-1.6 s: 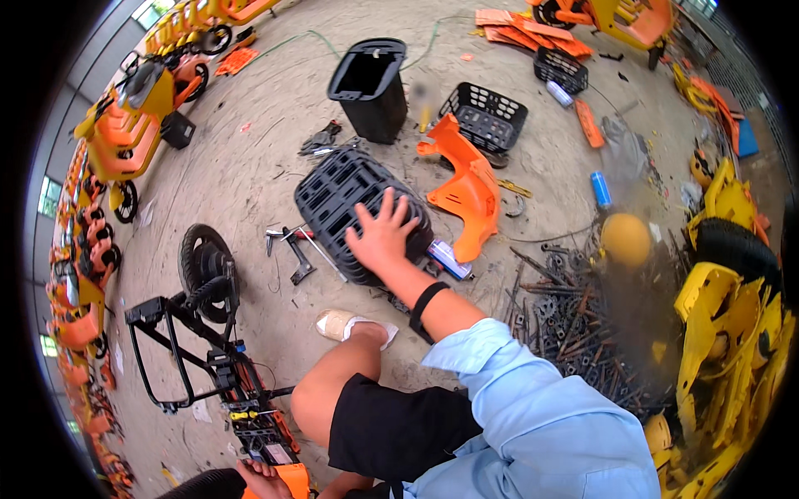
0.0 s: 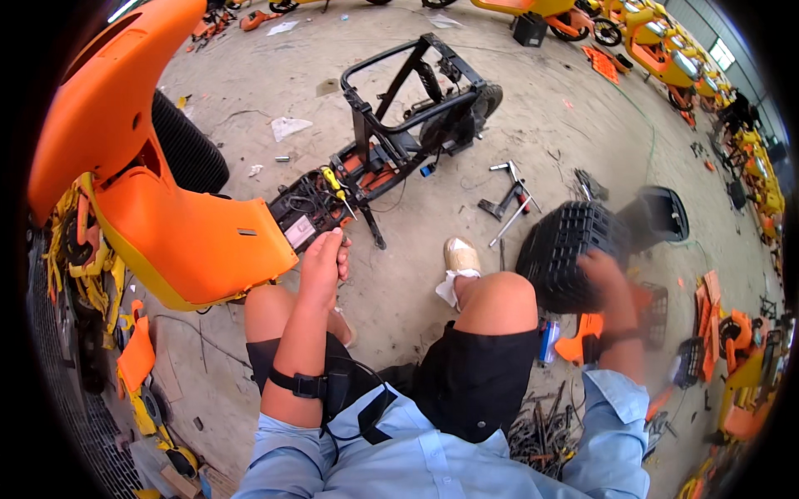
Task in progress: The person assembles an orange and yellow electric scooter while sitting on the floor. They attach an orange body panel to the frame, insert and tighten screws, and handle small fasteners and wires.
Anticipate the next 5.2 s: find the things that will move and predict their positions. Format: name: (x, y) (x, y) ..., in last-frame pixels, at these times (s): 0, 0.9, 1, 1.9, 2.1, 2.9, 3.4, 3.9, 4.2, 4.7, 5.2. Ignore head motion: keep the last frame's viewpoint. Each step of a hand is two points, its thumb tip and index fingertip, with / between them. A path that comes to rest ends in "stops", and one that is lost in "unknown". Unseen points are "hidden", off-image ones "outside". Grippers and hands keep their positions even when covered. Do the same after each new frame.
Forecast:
handful of dark screws: hidden hidden hidden hidden hidden hidden hidden (297, 250) (289, 209) (272, 215) (222, 206)
left hand: (337, 231)/(346, 243) (326, 235)/(342, 243) (327, 235)/(344, 242) (336, 302)/(349, 300) (366, 322)/(379, 318) (309, 335)/(324, 336) (296, 332)/(310, 334) (294, 207)/(311, 211) (286, 188)/(300, 185) (266, 206)/(276, 197) (213, 202)/(224, 195)
right hand: (581, 254)/(586, 253) (343, 261)/(340, 244) (343, 263)/(340, 246) (414, 197)/(408, 198) (411, 268)/(405, 265) (404, 328)/(402, 329) (378, 330)/(386, 327) (334, 281)/(331, 283) (338, 206)/(335, 207) (336, 203)/(336, 197) (324, 198)/(327, 199)

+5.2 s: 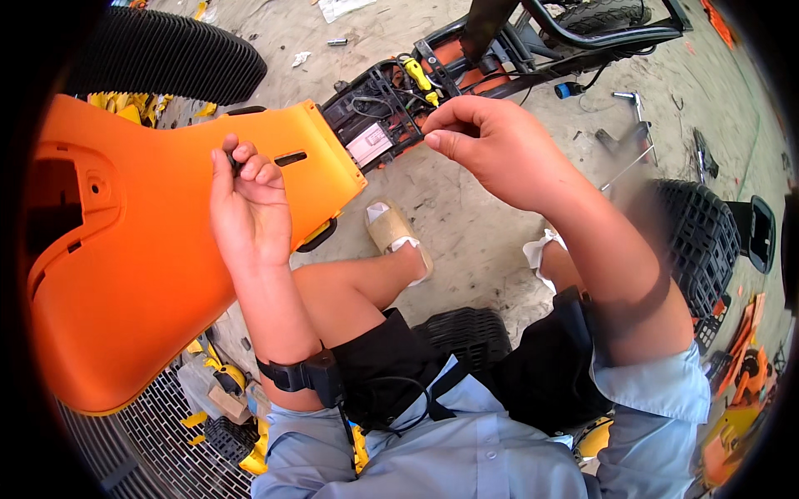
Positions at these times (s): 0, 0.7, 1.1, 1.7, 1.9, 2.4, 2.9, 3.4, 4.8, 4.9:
orange scooter body panel: (156, 243) (156, 243) (156, 243) (156, 243) (156, 243) (156, 243) (187, 241) (188, 236) (178, 231) (174, 225)
small metal screw: (423, 135) hidden hidden (361, 196) (363, 185) stops
handful of dark screws: (233, 160) (222, 192) (254, 166) (265, 155) (270, 158) hidden hidden hidden hidden hidden
left hand: (217, 157)/(235, 141) (208, 184)/(218, 171) (241, 160)/(256, 149) (254, 145)/(269, 135) (259, 146)/(274, 137) (378, 101)/(388, 103) (341, 153)/(340, 158) (330, 152)/(332, 156) (334, 169)/(338, 152) (336, 172)/(339, 157)
right hand: (435, 138)/(436, 136) (362, 120)/(359, 125) (329, 177)/(330, 178) (361, 197)/(361, 196) (364, 187)/(363, 185) (377, 184)/(377, 184) (370, 185)/(371, 185) (366, 185)/(366, 181) (357, 203)/(364, 195) (357, 204)/(363, 195)

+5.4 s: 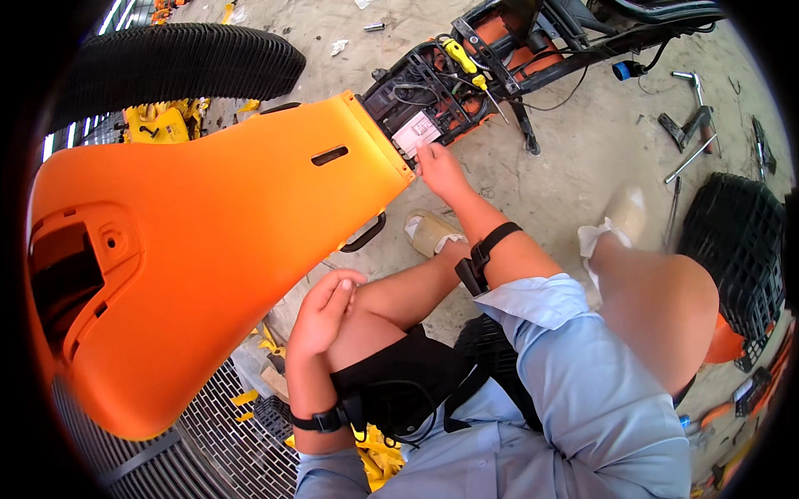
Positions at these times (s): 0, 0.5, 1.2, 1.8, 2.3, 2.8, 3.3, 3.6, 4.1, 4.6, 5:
orange scooter body panel: (212, 225) (232, 226) (238, 218) (227, 226) (218, 227) (221, 219) stops
small metal screw: hidden hidden hidden hidden hidden hidden (420, 169) (414, 176) (406, 172) (368, 122) (354, 93)
left hand: (349, 278)/(363, 278) (300, 282)/(300, 280) (296, 287)/(286, 286) (297, 271)/(300, 275) (373, 263)/(380, 252) (421, 236)/(424, 224) (442, 232)/(436, 232) (448, 236)/(442, 238) (428, 240)/(426, 242) (404, 247)/(405, 249) (395, 253)/(396, 253)
right hand: (419, 146)/(420, 163) (393, 110)/(387, 133) (362, 143)/(371, 155) (371, 157)/(371, 167) (380, 166)/(380, 175) (394, 175)/(394, 184) (423, 168)/(425, 168) (414, 176)/(415, 172) (408, 174)/(412, 167) (366, 127)/(371, 121) (355, 95)/(357, 91)

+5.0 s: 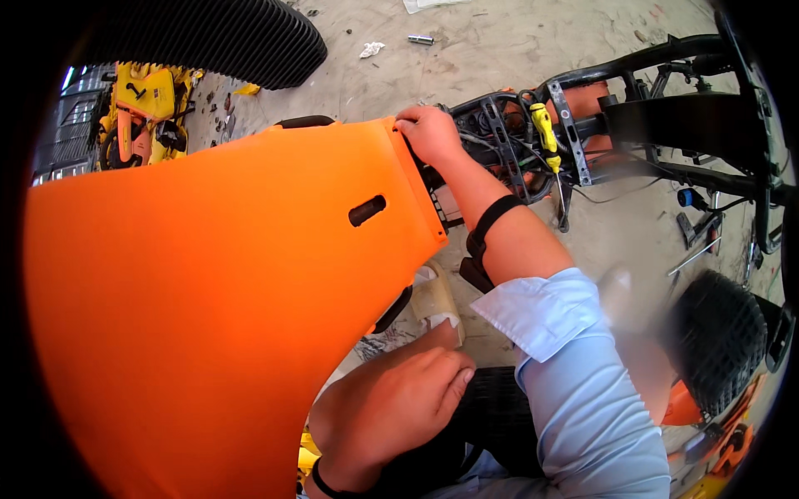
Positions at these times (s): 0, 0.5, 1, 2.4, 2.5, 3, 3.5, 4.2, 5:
small metal screw: (397, 121) (394, 126) hidden (404, 125) (406, 137) (451, 204) (533, 350) (547, 372) (490, 407)
handful of dark screws: hidden hidden hidden hidden hidden hidden (441, 440) (461, 422) (480, 404)
left hand: (467, 375)/(463, 370) (461, 371)/(458, 367) (463, 373)/(460, 367) (483, 358)/(477, 349) (475, 357)/(468, 350) (475, 359)/(481, 348) (468, 444)/(472, 431) (443, 407)/(462, 403) (481, 393)/(496, 392)
right hand: (399, 125)/(400, 119) (399, 132)/(399, 128) (404, 142)/(400, 132) (401, 127)/(402, 122) (405, 139)/(406, 132) (470, 220)/(477, 216) (535, 368)/(540, 346) (557, 382)/(558, 362) (500, 428)/(496, 416)

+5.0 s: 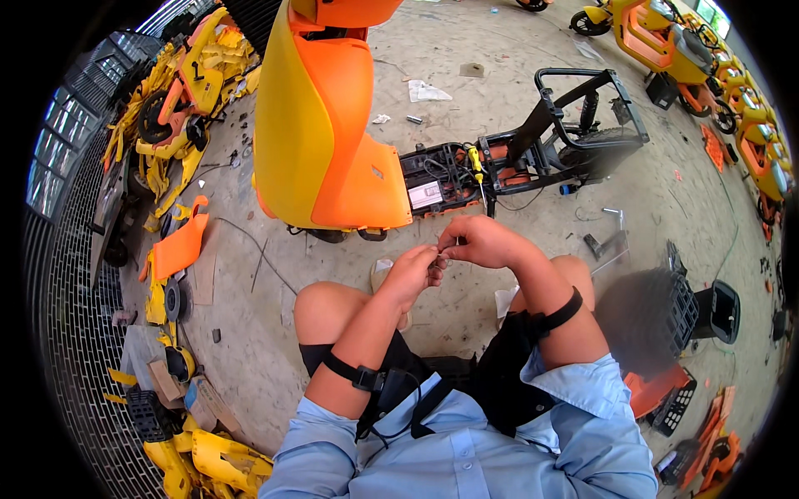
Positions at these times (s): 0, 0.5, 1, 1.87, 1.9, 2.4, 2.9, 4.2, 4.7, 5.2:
left hand: (434, 248)/(444, 255) (438, 248)/(445, 252) (439, 250)/(444, 254) (439, 249)/(442, 256) (440, 249)/(443, 256) (438, 248)/(440, 253) (435, 247)/(438, 254) (424, 245)/(421, 264) (431, 244)/(425, 260) (432, 254)/(428, 272)
right hand: (449, 255)/(445, 247) (449, 252)/(444, 240) (450, 253)/(444, 240) (501, 377)/(541, 343) (502, 381)/(543, 343) (491, 390)/(529, 352) (479, 381)/(510, 344) (445, 269)/(449, 259) (525, 496)/(497, 486) (533, 302)/(510, 289)

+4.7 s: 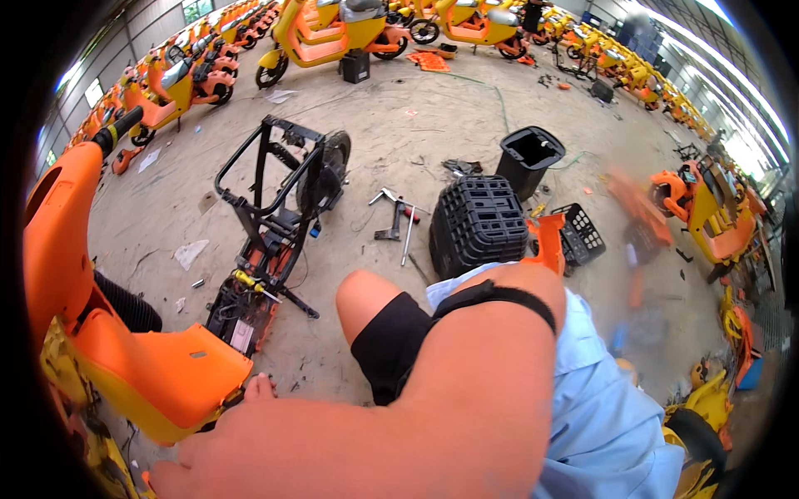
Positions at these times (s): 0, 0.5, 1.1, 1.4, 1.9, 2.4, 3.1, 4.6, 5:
left hand: (262, 370)/(271, 383) (260, 379)/(272, 391) (261, 380)/(272, 392) (255, 382)/(266, 392) (249, 374)/(255, 386) (248, 374)/(251, 383) (254, 376)/(256, 382) (254, 397)/(257, 399) (248, 400)/(251, 405)
right hand: (248, 498)/(213, 494) (267, 372)/(251, 378) (276, 389)/(279, 384) (276, 383)/(281, 383) (274, 383)/(282, 381) (142, 262)/(150, 271) unknown

